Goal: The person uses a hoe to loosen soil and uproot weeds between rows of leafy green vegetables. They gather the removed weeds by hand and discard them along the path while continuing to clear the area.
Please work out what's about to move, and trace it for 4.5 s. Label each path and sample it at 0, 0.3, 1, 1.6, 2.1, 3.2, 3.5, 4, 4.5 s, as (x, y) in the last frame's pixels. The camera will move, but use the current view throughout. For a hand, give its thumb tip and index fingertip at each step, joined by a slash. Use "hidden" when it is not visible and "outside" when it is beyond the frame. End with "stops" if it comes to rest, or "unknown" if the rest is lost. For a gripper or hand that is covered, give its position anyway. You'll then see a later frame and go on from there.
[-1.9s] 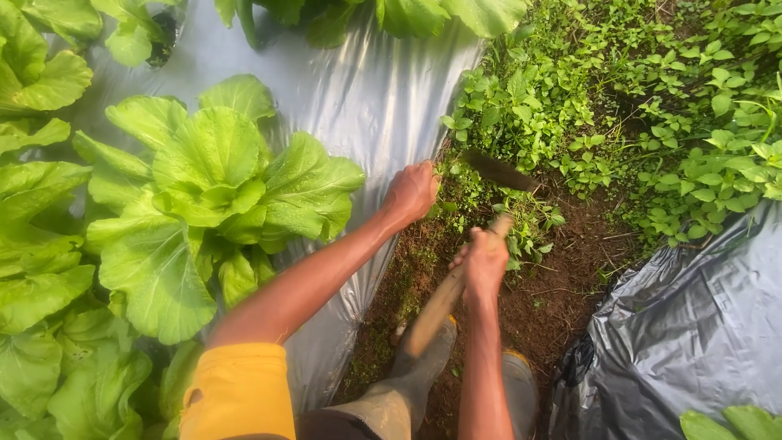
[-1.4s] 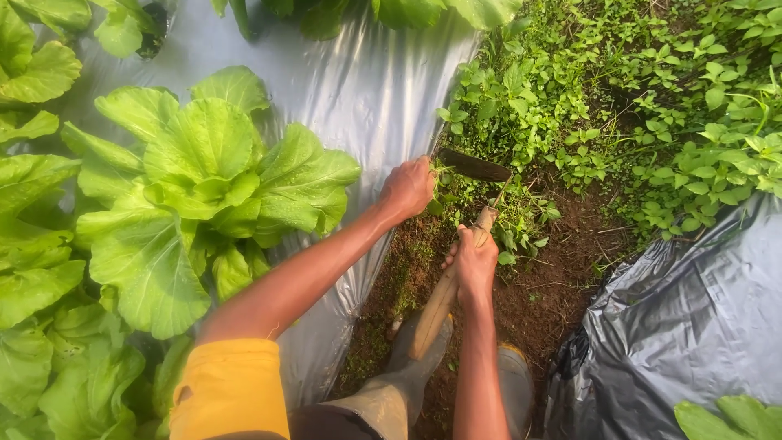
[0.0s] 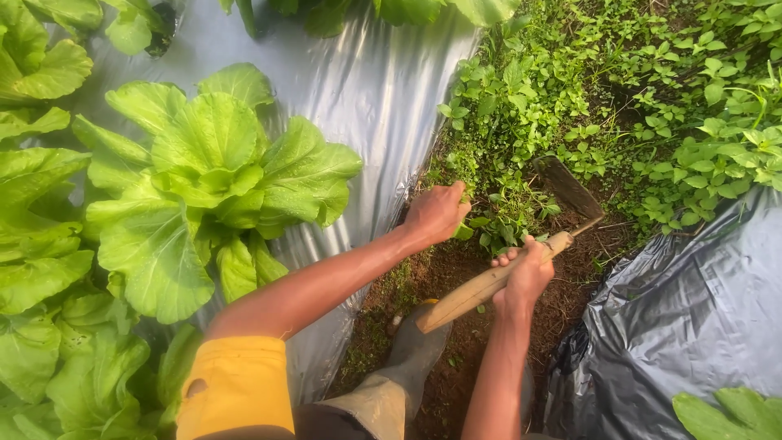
wooden-handled hand hoe: (546, 248) (588, 260) (518, 235) (513, 235) (584, 255) (492, 214) (504, 218) (499, 225) (506, 230)
left hand: (462, 204)/(460, 193) (505, 240)/(503, 217) (438, 164)/(439, 162) (449, 171)/(455, 177) (503, 236)/(505, 223) (451, 159)/(451, 169) (453, 159)/(455, 168) (450, 156)/(455, 166) (464, 181)/(468, 191)
right hand: (528, 238)/(526, 245) (565, 247)/(565, 256) (497, 230)/(496, 240) (490, 232)/(491, 242) (558, 244)/(559, 253) (472, 211)/(472, 220) (487, 213)/(484, 222) (479, 219)/(479, 229) (487, 221)/(484, 230)

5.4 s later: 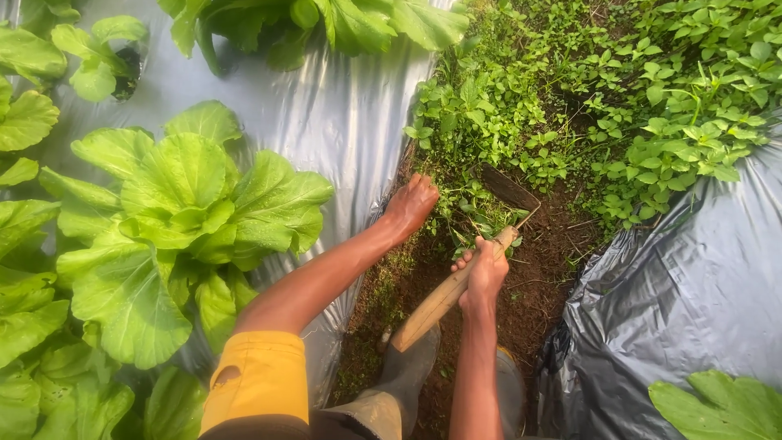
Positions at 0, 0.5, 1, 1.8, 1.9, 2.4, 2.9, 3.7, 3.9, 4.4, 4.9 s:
wooden-handled hand hoe: (500, 243) (480, 249) (463, 250) (541, 260) (543, 259) (542, 259) (546, 261) (552, 267) (555, 270) (560, 269) (566, 268)
left hand: (421, 195)/(427, 199) (428, 192)/(429, 197) (422, 192)/(422, 198) (442, 209)/(458, 185) (436, 199)/(454, 185) (440, 199)/(439, 206) (445, 199)/(441, 210) (431, 224)/(443, 216) (425, 218)/(428, 228) (457, 223)/(464, 229) (490, 230)/(492, 223)
right hand: (478, 239)/(479, 247) (458, 242)/(458, 251) (444, 251)/(445, 257) (520, 253)/(521, 261) (519, 254)/(521, 261) (520, 254)/(522, 260) (523, 256)/(524, 263) (529, 260)/(533, 267) (534, 262)/(537, 270) (536, 262)/(541, 269) (541, 261)/(546, 267)

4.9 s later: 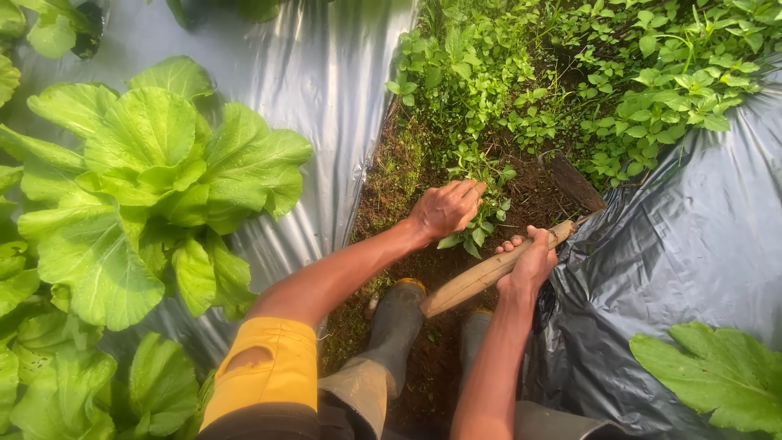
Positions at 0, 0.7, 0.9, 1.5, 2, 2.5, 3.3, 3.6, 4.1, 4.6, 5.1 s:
wooden-handled hand hoe: (552, 236) (558, 234) (554, 235) (557, 238) (566, 240) (567, 245) (476, 241) (517, 232) (553, 219) (586, 216) (582, 162)
bunch of uprooted weeds: (481, 207) (481, 207) (481, 207) (481, 207) (480, 208) (478, 209) (456, 204) (451, 203) stops
left hand: (476, 199)/(479, 191) (438, 161)/(440, 154) (434, 154)/(440, 162) (448, 176)/(453, 182) (466, 209)/(461, 222) (477, 218)/(528, 211) (447, 191)/(485, 193) (441, 182)/(469, 190) (539, 162)/(546, 161) (512, 176)/(513, 172) (542, 149)/(544, 139)
right hand: (528, 229)/(533, 235) (536, 226)/(537, 233) (531, 226)/(532, 233) (533, 231)/(535, 238) (541, 231)/(542, 237) (543, 236)/(544, 244) (463, 229)/(459, 236) (503, 218)/(499, 225) (543, 207)/(533, 214) (562, 216)/(559, 223) (576, 148)/(563, 158)

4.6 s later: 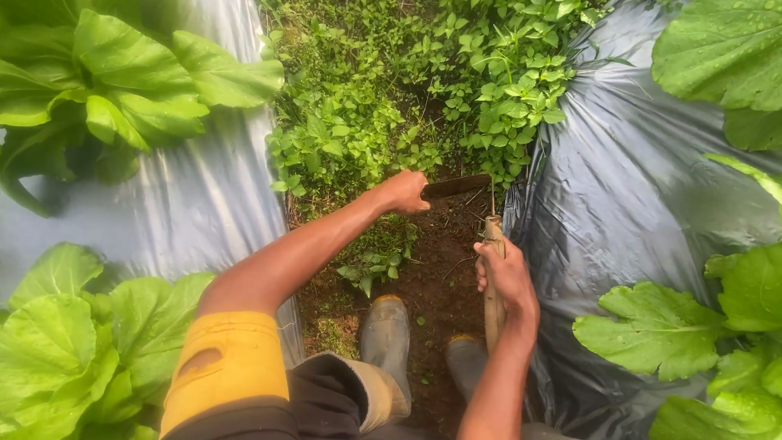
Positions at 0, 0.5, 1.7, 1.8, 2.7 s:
wooden-handled hand hoe: (494, 235) (470, 188) (441, 218) (450, 211) (483, 217)
left hand: (425, 212)/(425, 207) (438, 181)/(435, 173) (430, 160)/(430, 147) (443, 174)/(434, 152) (416, 172)/(416, 183)
right hand: (475, 244)/(476, 249) (459, 178)/(454, 190) (428, 213)/(423, 221) (436, 209)/(432, 220) (463, 216)/(461, 223)

